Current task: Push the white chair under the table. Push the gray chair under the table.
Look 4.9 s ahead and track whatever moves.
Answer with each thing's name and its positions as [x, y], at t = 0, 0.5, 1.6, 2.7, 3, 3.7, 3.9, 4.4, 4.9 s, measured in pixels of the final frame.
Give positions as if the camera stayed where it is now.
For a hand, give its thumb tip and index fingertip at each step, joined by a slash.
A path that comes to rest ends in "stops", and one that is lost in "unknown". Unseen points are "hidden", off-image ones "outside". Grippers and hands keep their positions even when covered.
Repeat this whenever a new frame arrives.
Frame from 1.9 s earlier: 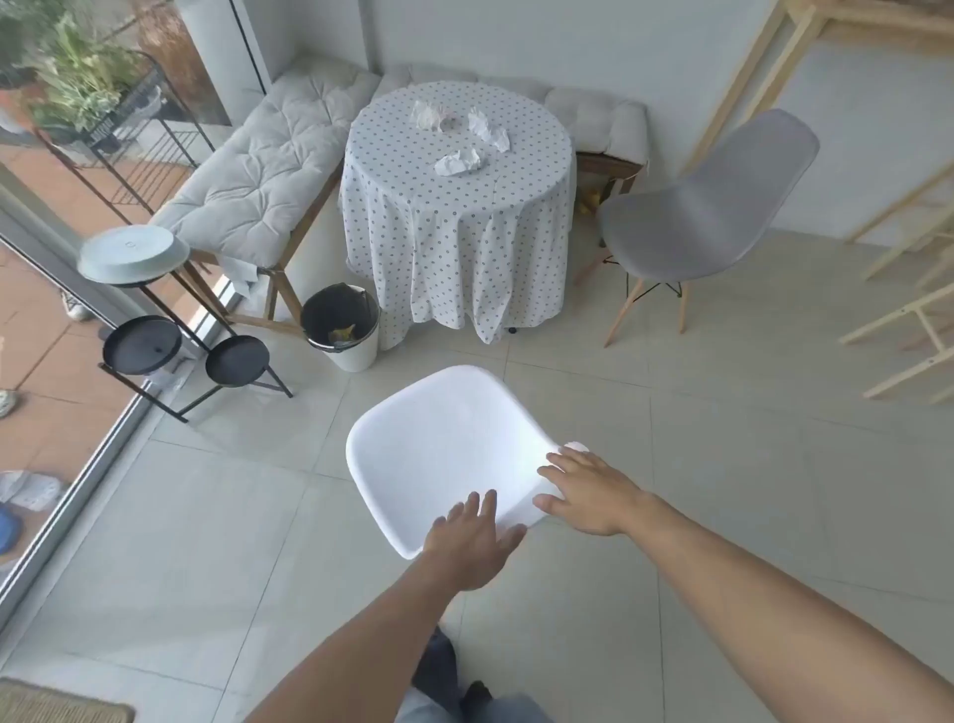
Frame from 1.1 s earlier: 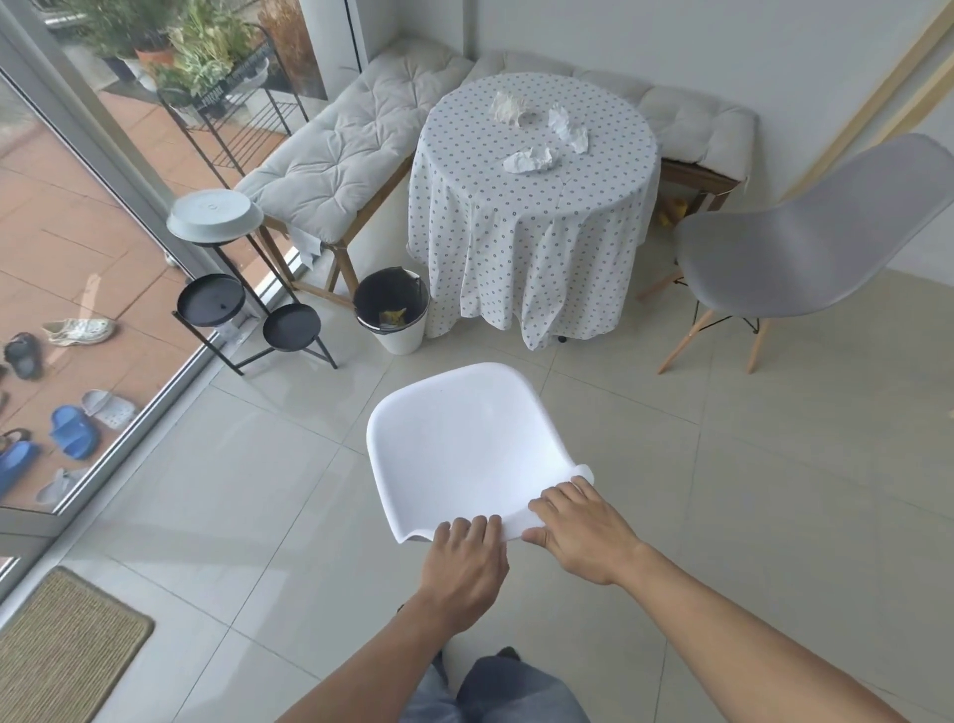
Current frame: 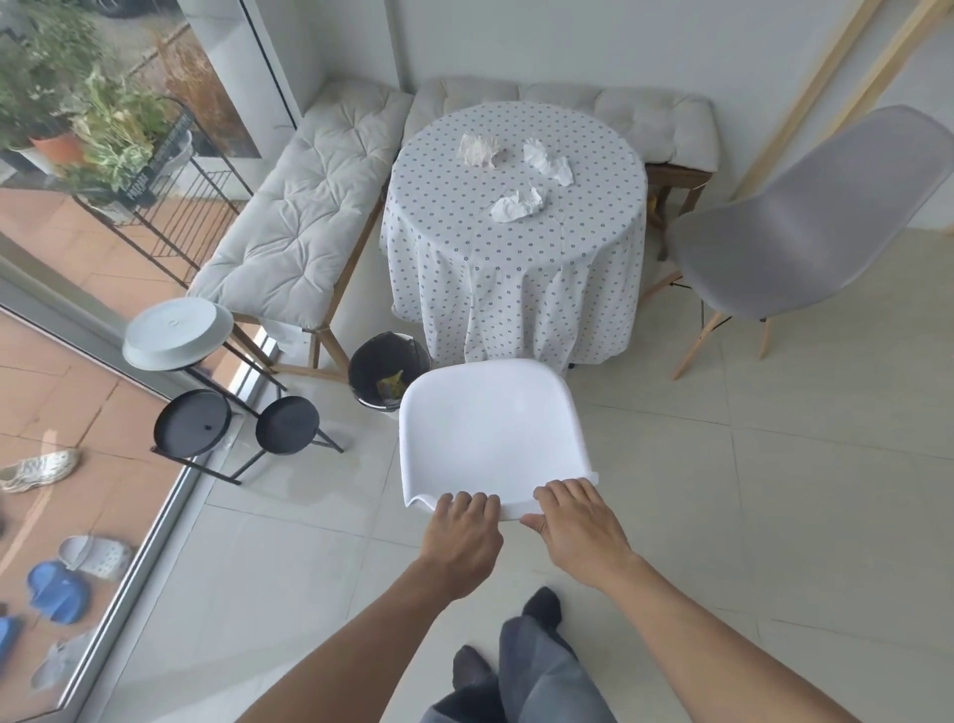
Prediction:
white plastic chair: [493, 438] [490, 379] [491, 355] [505, 320] [536, 322] stops
left hand: [474, 548]/[477, 534] [477, 426]/[469, 424] [483, 389]/[472, 391] [504, 321]/[498, 315] [583, 274]/[577, 251] [815, 191]/[787, 168] [838, 166]/[812, 144] [859, 115]/[829, 101] [871, 114]/[828, 114]
right hand: [526, 509]/[547, 509] [502, 416]/[522, 427] [500, 377]/[521, 384] [522, 315]/[543, 320] [612, 278]/[634, 273] [888, 186]/[891, 185] [921, 151]/[918, 152] [923, 92]/[910, 96] [913, 75]/[867, 90]

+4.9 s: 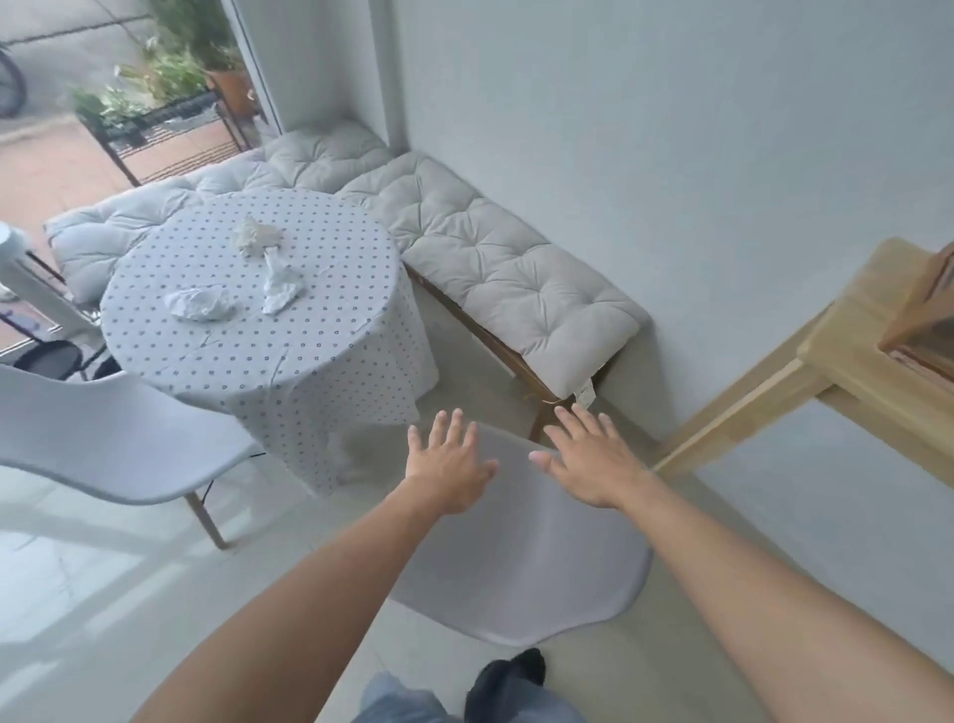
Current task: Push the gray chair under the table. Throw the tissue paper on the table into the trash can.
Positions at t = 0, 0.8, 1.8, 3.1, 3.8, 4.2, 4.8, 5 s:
gray plastic chair: [522, 552] [522, 552] [501, 514] [407, 411] [396, 398] [389, 415] stops
left hand: [491, 459]/[468, 420] [587, 573]/[532, 546] [640, 547]/[610, 552] [461, 441]/[441, 447] [436, 412]/[410, 411] [384, 385]/[350, 378] [233, 347]/[205, 331] [170, 334]/[147, 314]
right hand: [535, 449]/[551, 425] [610, 537]/[593, 500] [639, 527]/[626, 511] [473, 425]/[486, 422] [451, 401]/[455, 394] [422, 361]/[419, 345] [299, 320]/[308, 303] [256, 302]/[273, 284]

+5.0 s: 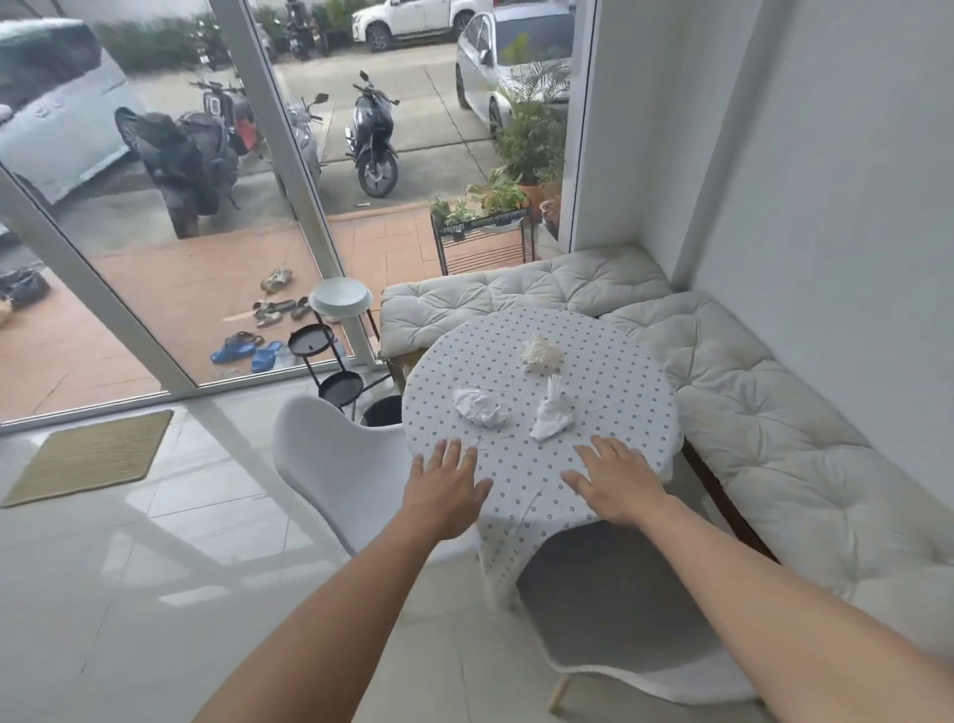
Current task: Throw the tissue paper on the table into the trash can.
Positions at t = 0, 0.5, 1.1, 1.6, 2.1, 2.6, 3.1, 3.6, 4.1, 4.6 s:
crumpled white tissue: [480, 407] [480, 407] [476, 397] [488, 384] [456, 355] [432, 351] [378, 335] [363, 375] [375, 406] [366, 398]
long crumpled white tissue: [552, 410] [552, 410] [547, 403] [542, 408] [524, 344] [504, 348] [426, 332] [386, 376] [387, 420] [377, 398]
crumpled cream tissue: [541, 355] [541, 355] [541, 355] [541, 355] [528, 344] [516, 352] hidden hidden hidden hidden
left hand: [485, 476]/[469, 442] [467, 420]/[458, 395] [489, 416]/[495, 403] [473, 385]/[480, 389] [444, 356]/[449, 359] [421, 352]/[426, 353] [370, 334]/[377, 336] [350, 375]/[356, 377] [371, 411]/[387, 403] [370, 392]/[377, 378]
right hand: [567, 469]/[580, 446] [533, 423]/[551, 400] [540, 424]/[541, 395] [549, 416]/[545, 406] [531, 345]/[531, 339] [507, 354]/[508, 344] [427, 338]/[427, 327] [388, 378]/[389, 370] [383, 421]/[404, 407] [372, 397]/[396, 389]

